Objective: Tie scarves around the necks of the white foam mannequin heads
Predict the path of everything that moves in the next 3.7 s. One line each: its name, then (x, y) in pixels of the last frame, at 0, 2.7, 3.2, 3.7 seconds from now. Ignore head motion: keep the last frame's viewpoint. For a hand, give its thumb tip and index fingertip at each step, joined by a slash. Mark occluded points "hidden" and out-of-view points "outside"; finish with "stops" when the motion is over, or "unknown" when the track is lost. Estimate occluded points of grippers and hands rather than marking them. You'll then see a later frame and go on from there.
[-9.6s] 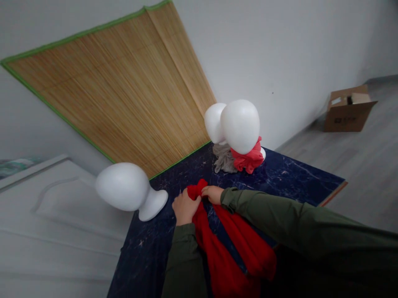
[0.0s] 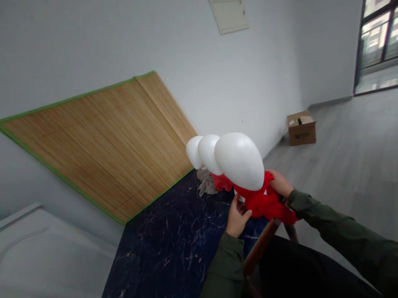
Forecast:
right hand: (267, 178)/(262, 174) (186, 223)/(186, 231) (188, 225)/(186, 231) (189, 228)/(186, 231)

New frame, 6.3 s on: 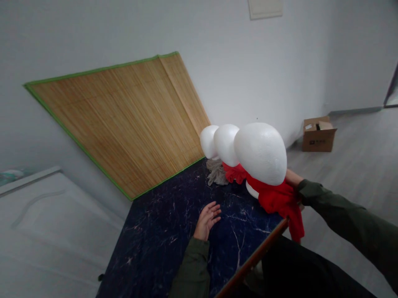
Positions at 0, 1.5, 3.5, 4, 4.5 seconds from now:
red scarf: (278, 199) (208, 237) (200, 229) stops
white foam mannequin head: (261, 157) (171, 192) hidden hidden (119, 202)
left hand: (213, 211)/(214, 203) (193, 208)/(184, 204) unknown
right hand: (271, 168)/(269, 171) (217, 199)/(211, 197) (217, 196)/(214, 194) stops

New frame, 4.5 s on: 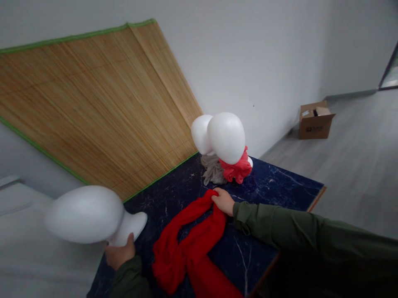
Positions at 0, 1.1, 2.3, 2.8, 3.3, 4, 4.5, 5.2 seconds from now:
red scarf: (198, 240) (215, 229) (216, 230) (217, 231) (217, 229) (220, 205) (221, 217) (218, 197)
left hand: (135, 233)/(109, 244) (153, 238)/(155, 236) (142, 249)/(144, 254) unknown

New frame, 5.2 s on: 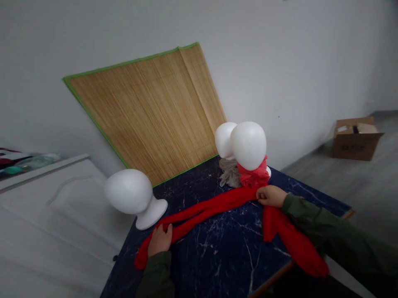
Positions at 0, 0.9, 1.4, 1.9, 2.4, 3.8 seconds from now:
red scarf: (233, 199) (240, 204) (247, 197) (256, 198) (242, 219) (215, 241)
left hand: (170, 225)/(163, 225) (158, 229)/(152, 226) (199, 221)/(200, 219) (213, 223)/(212, 215) (180, 209)/(179, 202) (229, 213)/(223, 204)
right hand: (262, 201)/(259, 202) (276, 169)/(277, 167) (239, 224)/(231, 198) (233, 227)/(230, 214) (214, 244)/(215, 240) (268, 162)/(268, 162)

